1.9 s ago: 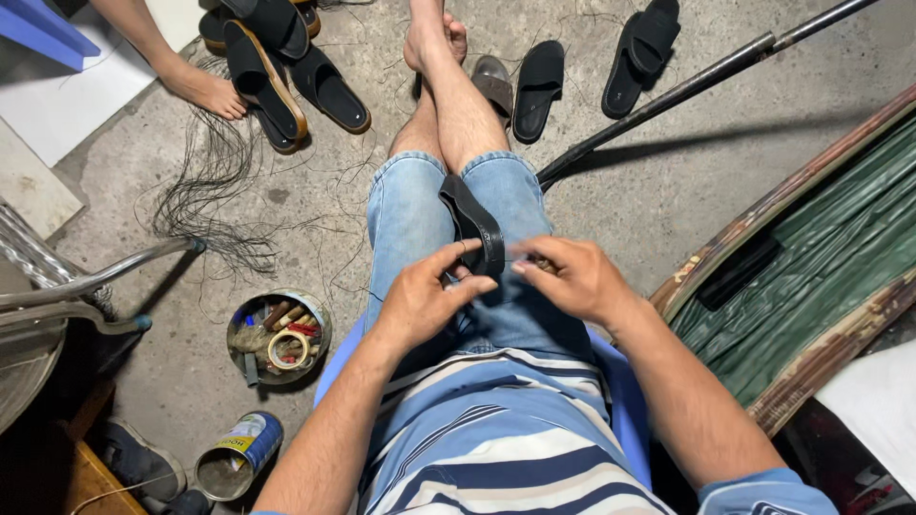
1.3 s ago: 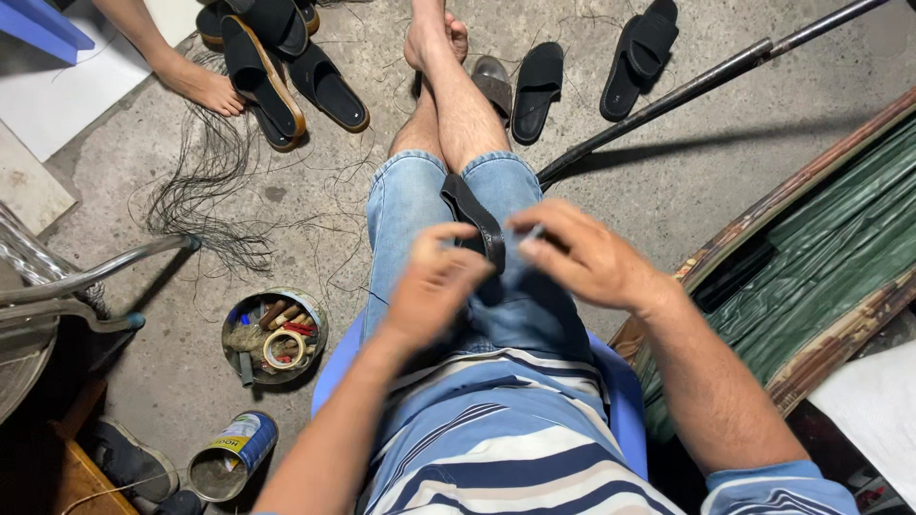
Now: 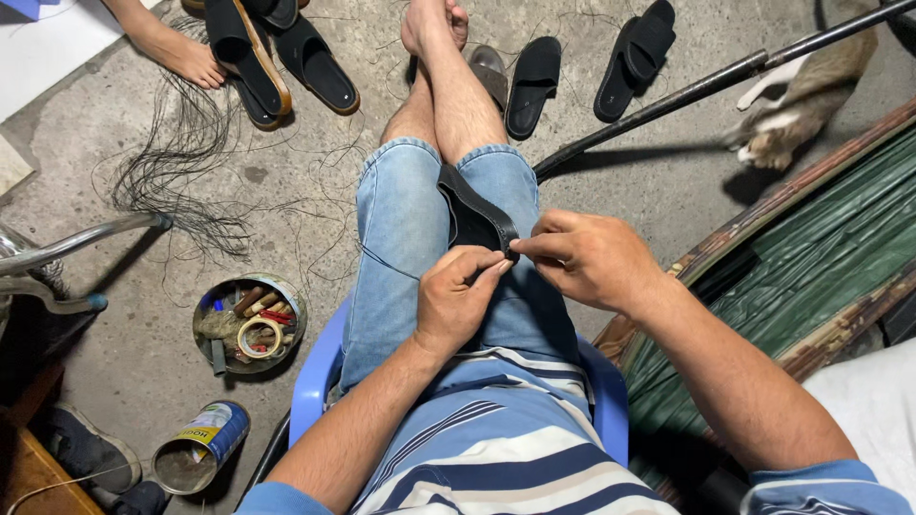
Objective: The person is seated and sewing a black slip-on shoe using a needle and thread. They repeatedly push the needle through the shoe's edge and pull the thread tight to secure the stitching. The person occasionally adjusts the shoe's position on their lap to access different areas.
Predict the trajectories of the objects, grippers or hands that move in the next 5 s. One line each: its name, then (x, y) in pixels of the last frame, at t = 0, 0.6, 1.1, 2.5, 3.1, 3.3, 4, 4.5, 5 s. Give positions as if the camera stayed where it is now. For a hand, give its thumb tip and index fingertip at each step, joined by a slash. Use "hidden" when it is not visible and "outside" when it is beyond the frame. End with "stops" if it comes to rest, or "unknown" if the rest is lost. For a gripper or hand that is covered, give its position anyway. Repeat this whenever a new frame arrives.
wooden-handled stitching awl: (524, 252) (521, 262) (521, 265) (786, 176) (558, 249) (563, 255) (530, 247) (519, 252) (512, 251)
black sewing thread: (405, 273) (393, 260) (386, 263) (507, 301) (515, 249) (510, 255) (390, 266) (383, 281) (385, 281)
left hand: (506, 262)/(504, 258) (487, 277)/(492, 280) (495, 270)/(518, 239) (458, 266)/(466, 265) (463, 299)/(487, 260) (487, 265)/(493, 247) (270, 250)/(262, 262) (492, 267)/(484, 260) (499, 262)/(497, 256)
right hand: (535, 260)/(520, 253) (522, 268)/(513, 255) (526, 276)/(513, 259) (854, 107)/(826, 137) (529, 253)/(521, 247) (526, 259)/(518, 251) (536, 261)/(515, 244) (531, 256)/(506, 251) (531, 259)/(512, 255)

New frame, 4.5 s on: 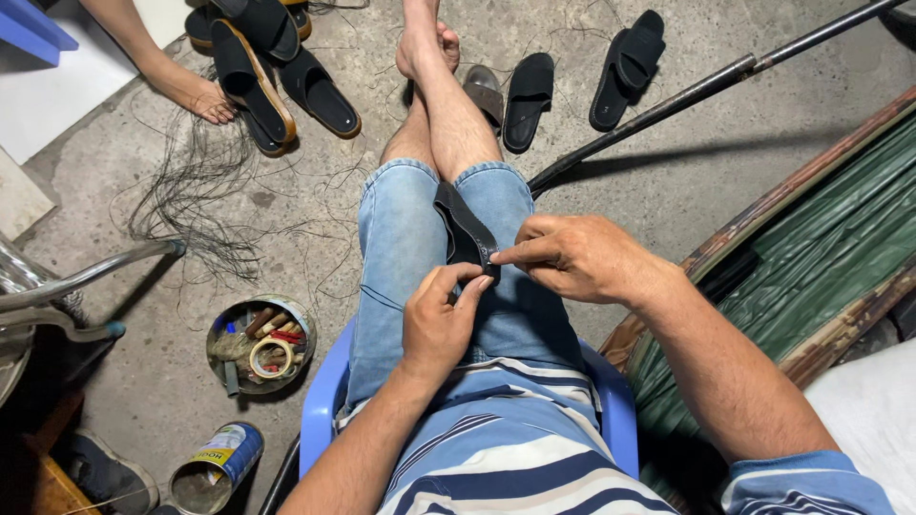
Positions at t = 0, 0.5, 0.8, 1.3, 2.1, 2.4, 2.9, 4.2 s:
black slide sandal: (467, 232) (465, 226) (468, 227) (477, 245) (474, 252) stops
wooden-handled stitching awl: (512, 263) (507, 262) (519, 266) (519, 304) (565, 304) (552, 297) (519, 306) (546, 286)
black sewing thread: (384, 296) (385, 296) (389, 299) (383, 302) (525, 301) (388, 321) (378, 318) (507, 296)
left hand: (488, 278)/(480, 272) (495, 274)/(492, 268) (500, 276)/(498, 270) (471, 331)/(473, 331) (484, 298)/(503, 272) (489, 319)/(481, 277) (467, 331)/(459, 284) (491, 317)/(489, 285)
right hand: (525, 266)/(500, 262) (525, 269)/(507, 266) (520, 269)/(514, 261) (518, 310)/(510, 301) (562, 316)/(546, 279) (521, 306)/(517, 295) (494, 309)/(479, 305) (516, 297)/(508, 290)

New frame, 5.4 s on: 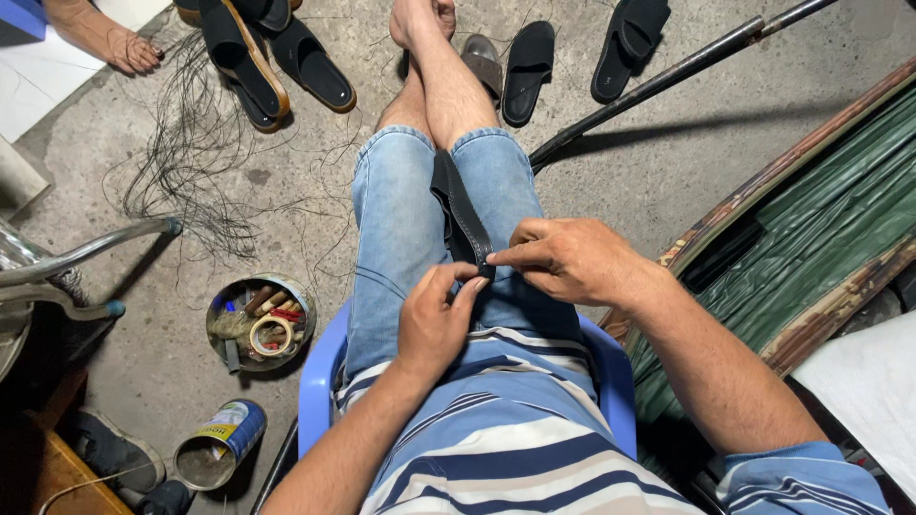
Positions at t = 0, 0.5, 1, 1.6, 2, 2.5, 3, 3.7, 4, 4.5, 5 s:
wooden-handled stitching awl: (512, 266) (511, 265) (511, 264) (512, 269) (539, 259) (505, 271) (649, 186) (540, 249) (515, 215) (508, 268) (513, 240)
black sewing thread: (381, 280) (383, 280) (371, 270) (377, 274) (377, 272) (374, 274) (503, 245) (494, 255) hidden hidden hidden
left hand: (482, 278)/(476, 271) (493, 274)/(491, 269) (456, 291)/(452, 293) (480, 271)/(500, 248) (466, 265)/(489, 243) (465, 295)/(458, 240) (448, 289)/(461, 273) (467, 269)/(475, 250) (490, 273)/(458, 226) (494, 314)/(476, 246) (491, 306)/(479, 260)
right hand: (519, 272)/(497, 265) (521, 272)/(507, 264) (517, 269)/(506, 261) (518, 282)/(501, 263) (510, 266)/(502, 254) (485, 275)/(465, 265) (636, 158)/(650, 134) (511, 258)/(502, 253) (487, 222)/(487, 199) (489, 275)/(492, 219) (483, 260)/(472, 229)

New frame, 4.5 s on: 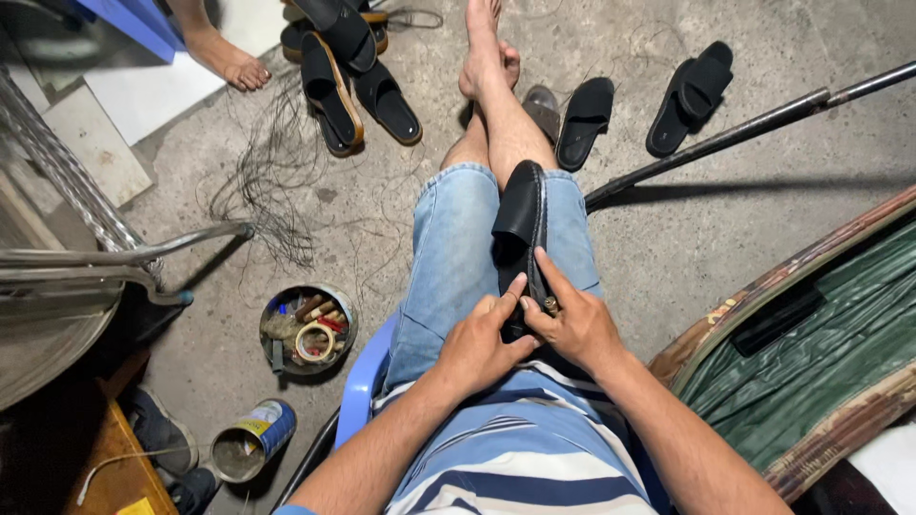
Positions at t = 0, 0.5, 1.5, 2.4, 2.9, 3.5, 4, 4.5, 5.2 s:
wooden-handled stitching awl: (550, 303) (559, 276) (553, 323) (552, 313) (551, 311) (590, 315) (599, 320) (567, 323) (564, 317)
black sewing thread: hidden hidden (439, 300) (446, 277) (426, 310) (427, 311) (547, 307) (430, 311) (540, 318)
left hand: (532, 345)/(521, 279) (530, 337)/(524, 291) (521, 325)/(520, 316) (504, 335)/(499, 334) (521, 313)/(524, 291) (515, 306)/(525, 277) (537, 311)/(538, 302) (511, 337)/(513, 307) (497, 331)/(500, 326)
right hand: (531, 308)/(539, 255) (529, 291)/(520, 261) (561, 335)/(538, 317) (555, 324)/(545, 310) (559, 322)/(550, 306) (559, 313)/(558, 303) (572, 336)/(574, 317) (542, 325)/(526, 315) (551, 317)/(545, 303)

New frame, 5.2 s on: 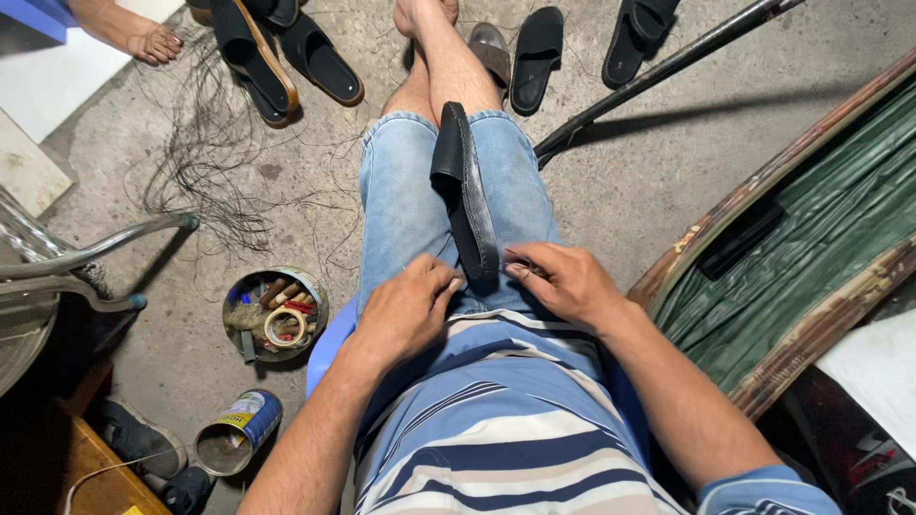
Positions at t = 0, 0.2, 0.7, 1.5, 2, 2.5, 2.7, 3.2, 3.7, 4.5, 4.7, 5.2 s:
wooden-handled stitching awl: (527, 265) (544, 249) (544, 252) (511, 262) (508, 262) (509, 267) (511, 266) (509, 269) (539, 257) (678, 202) (657, 204) (535, 264)
black sewing thread: (501, 269) (504, 254) (505, 258) (432, 268) (387, 275) (382, 271) (372, 266) (376, 271) (383, 276) (485, 263) (503, 264) (502, 269)
left hand: (457, 289)/(461, 283) (427, 308)/(444, 325) (470, 260)/(482, 242) (464, 283)/(466, 256) (496, 269)/(494, 265) (490, 277)/(491, 272) (463, 293)/(459, 293) (479, 272)/(500, 250) (484, 286)/(478, 245) (453, 271)/(463, 263) (459, 287)/(466, 276) (484, 294)/(477, 256)
right hand: (514, 267)/(505, 253) (519, 253)/(515, 249) (514, 260)/(510, 257) (511, 270)/(495, 260) (522, 272)/(503, 265) (514, 277)/(500, 264) (517, 274)/(502, 263) (521, 287)/(501, 266) (508, 262)/(507, 259) (677, 160)/(677, 163) (672, 162)/(660, 147) (513, 268)/(504, 264)

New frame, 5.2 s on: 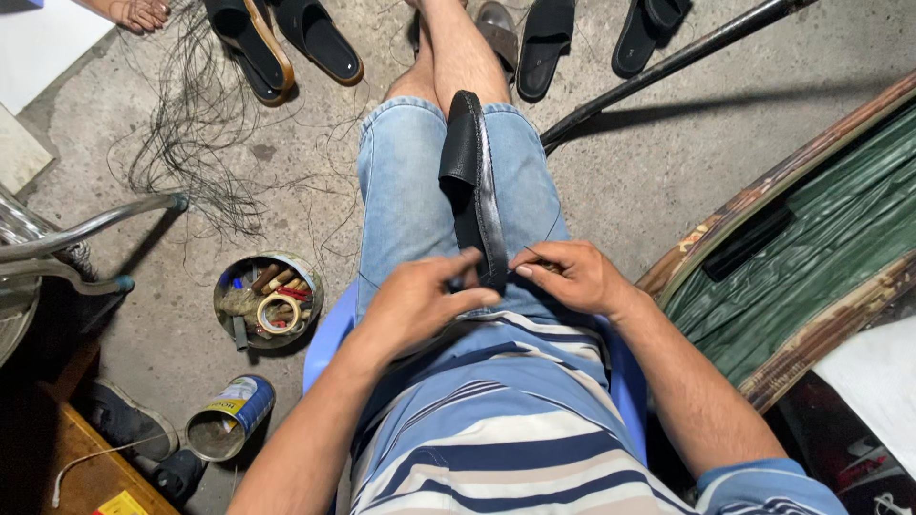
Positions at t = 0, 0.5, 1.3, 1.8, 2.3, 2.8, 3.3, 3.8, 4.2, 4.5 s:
wooden-handled stitching awl: (544, 266) (516, 249) (513, 270) (512, 268) (506, 292) stops
black sewing thread: (510, 272) (463, 268) (390, 263) (393, 260) (368, 285) (377, 297) stops
left hand: (492, 300)/(484, 258) (475, 290)/(481, 294) (497, 280)/(494, 276) (496, 277)/(495, 274) (469, 305)/(474, 301) (489, 299)/(507, 266) (477, 300)/(468, 290) (482, 300)/(477, 300) (470, 294)/(458, 291) (488, 302)/(489, 284)
right hand: (520, 269)/(511, 265) (508, 263)/(501, 248) (532, 281)/(504, 270) (514, 274)/(505, 264) (508, 297)/(492, 284) (523, 305)/(502, 282) (524, 301)/(503, 285) (524, 304)/(504, 286) (506, 296)/(495, 284) (510, 297)/(499, 283)

